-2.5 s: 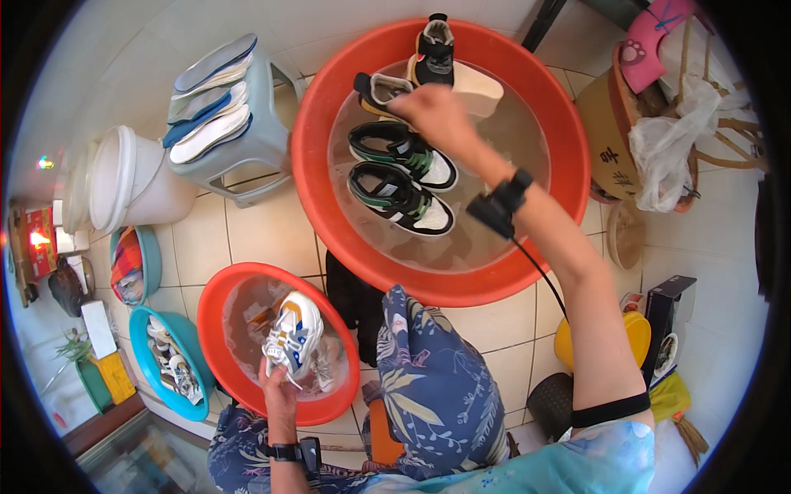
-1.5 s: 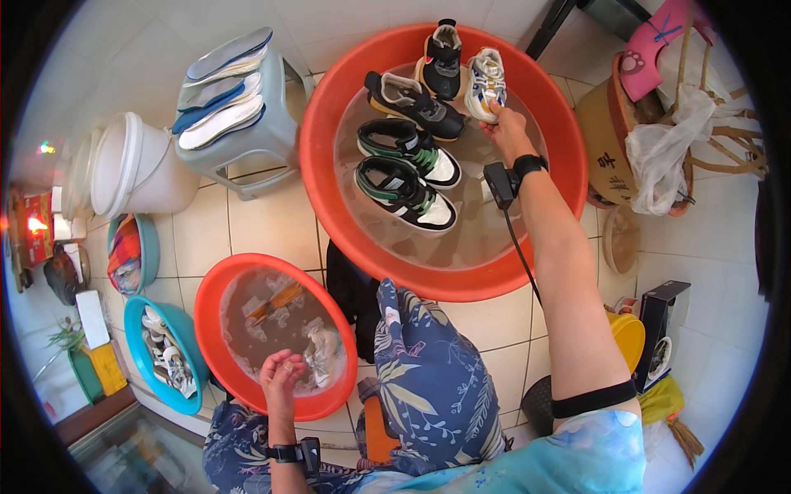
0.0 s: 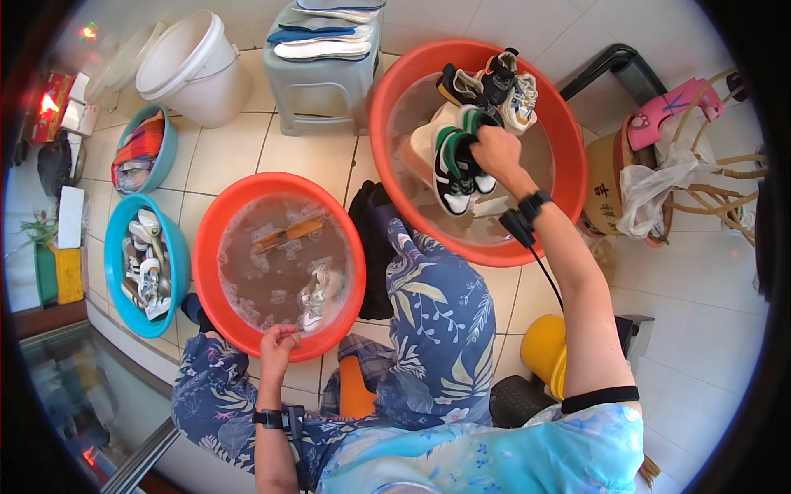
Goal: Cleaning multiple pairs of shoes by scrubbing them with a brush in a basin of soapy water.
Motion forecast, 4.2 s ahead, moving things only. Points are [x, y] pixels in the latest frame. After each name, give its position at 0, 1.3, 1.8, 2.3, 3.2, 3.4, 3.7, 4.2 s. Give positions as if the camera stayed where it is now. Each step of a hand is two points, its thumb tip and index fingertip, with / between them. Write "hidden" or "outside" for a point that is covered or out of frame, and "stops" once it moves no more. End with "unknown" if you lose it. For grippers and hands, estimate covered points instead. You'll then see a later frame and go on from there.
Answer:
black, white and green sneaker: [481, 154] [467, 179] [467, 174] [465, 181] [457, 186] stops
black, white and green sneaker: [452, 170] [441, 154] stops
white sneaker with rainbow sole: [319, 295] [319, 295] [319, 295] [319, 295] [325, 295] [321, 287] [299, 292] [265, 298]
left hand: [294, 338]/[296, 330] [298, 337]/[301, 328] [296, 338]/[300, 329] [290, 331]/[292, 324] [337, 319]/[321, 297] [330, 313]/[316, 297] [291, 291]/[293, 292] [251, 280]/[266, 289]
right hand: [478, 146]/[485, 145] [473, 136]/[488, 143] [478, 168]/[487, 168] [476, 168]/[484, 172] [347, 291]/[330, 266] [343, 283]/[330, 259] [321, 282]/[320, 255] [304, 302]/[280, 267]

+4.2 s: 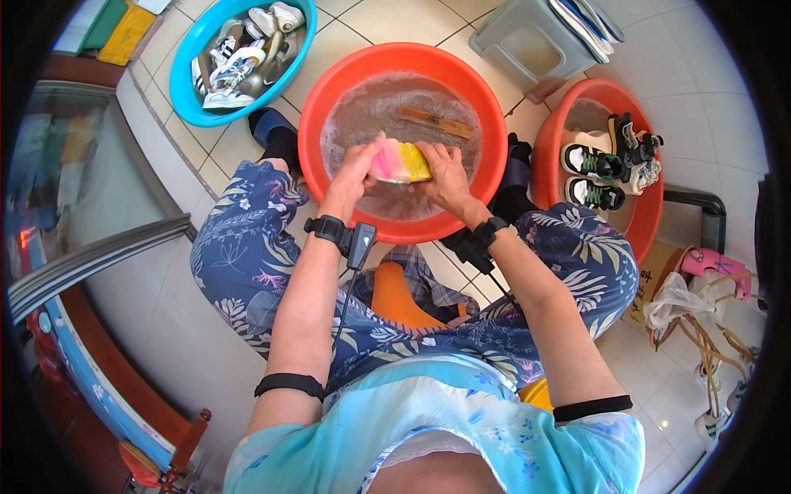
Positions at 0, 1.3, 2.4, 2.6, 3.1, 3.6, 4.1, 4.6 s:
white sneaker with rainbow sole: [400, 162] [423, 178] [410, 150] [411, 156] [413, 168] [414, 148] [417, 114] [405, 108]
left hand: [382, 137]/[386, 154] [391, 152]/[392, 153] [402, 165]/[397, 144] [404, 174]/[399, 153] [401, 173]/[399, 158] [388, 164]/[398, 174] [383, 129]/[392, 125] [369, 113]/[374, 100]
right hand: [416, 191]/[419, 145] [442, 149]/[412, 162] [413, 170]/[423, 151] [415, 170]/[420, 156] [424, 186]/[436, 165] [419, 175]/[437, 163] [433, 163]/[440, 120] [426, 159]/[439, 105]

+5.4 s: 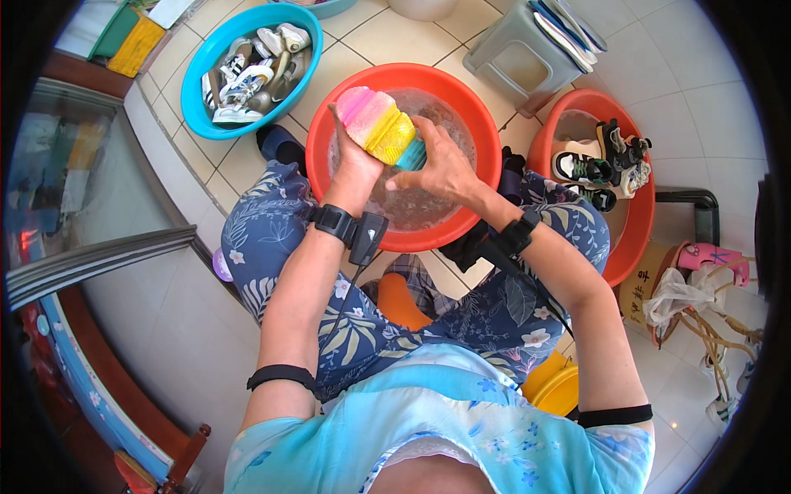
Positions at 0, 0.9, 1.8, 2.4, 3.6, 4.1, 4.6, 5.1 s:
white sneaker with rainbow sole: [383, 130] [376, 129] [379, 133] [381, 147] [427, 103] [432, 103] [416, 106] [417, 113]
left hand: [327, 103]/[372, 93] [351, 101]/[371, 95] [312, 87]/[368, 91] [336, 90]/[358, 108] [395, 122]/[401, 131] [381, 109]/[396, 101] [383, 114]/[385, 116] [387, 119]/[388, 120]
right hand: [397, 181]/[415, 125] [399, 172]/[412, 149] [407, 180]/[414, 151] [400, 191]/[405, 162] [431, 139]/[426, 108] [432, 137]/[433, 113] [386, 161]/[382, 151] [419, 131]/[418, 132]

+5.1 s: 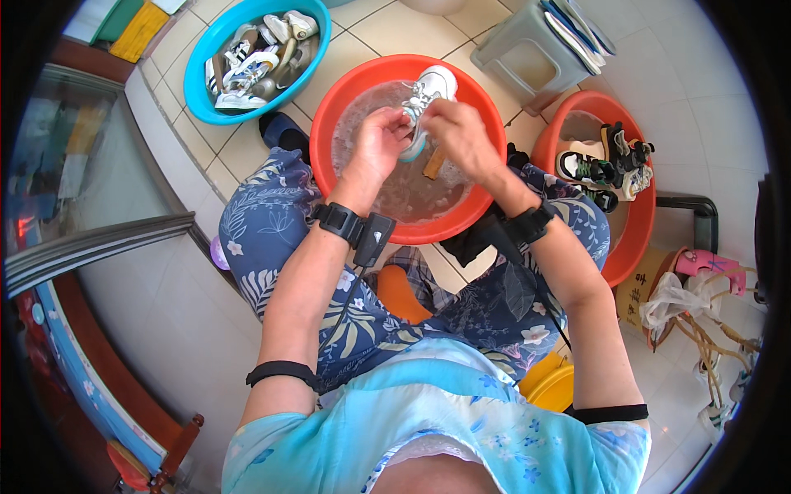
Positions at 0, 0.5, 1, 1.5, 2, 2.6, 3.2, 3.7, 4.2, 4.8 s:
white sneaker with rainbow sole: [425, 105] [425, 119] [439, 123] [458, 135] [448, 116] [450, 119] [443, 128] [418, 128] [418, 127] [439, 105]
left hand: [395, 109]/[396, 110] [386, 104]/[390, 125] [394, 110]/[394, 123] [411, 121]/[416, 129] [416, 124]/[423, 118] [405, 101]/[416, 96] [421, 110]/[438, 108] [402, 102]/[416, 108] [418, 114]/[422, 121] [385, 83]/[424, 86]
right hand: [428, 123]/[427, 124] [459, 261]/[458, 254] [461, 177]/[472, 164] [490, 111]/[469, 114] [456, 139]/[467, 100] [489, 103]/[465, 106] [483, 105]/[458, 109] [422, 132]/[425, 123] [408, 140]/[428, 127] [433, 150]/[428, 109]

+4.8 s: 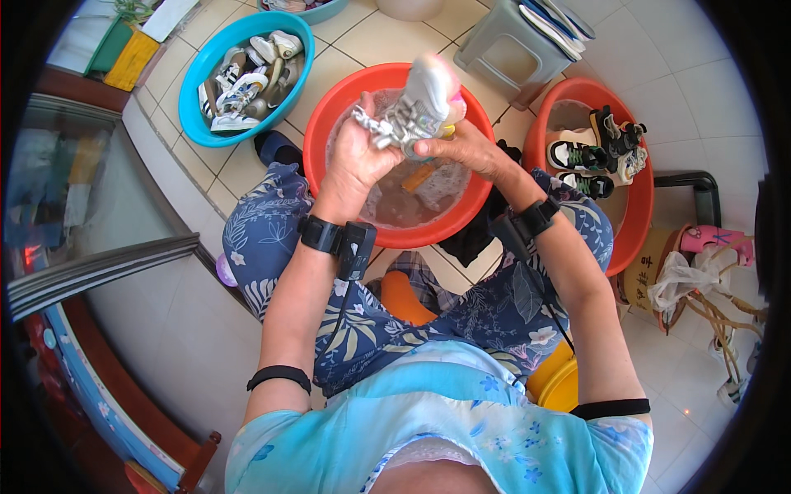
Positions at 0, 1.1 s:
left hand: [367, 92]/[406, 92] [430, 118]/[429, 128]
right hand: [418, 152]/[412, 113] [433, 92]/[411, 117]

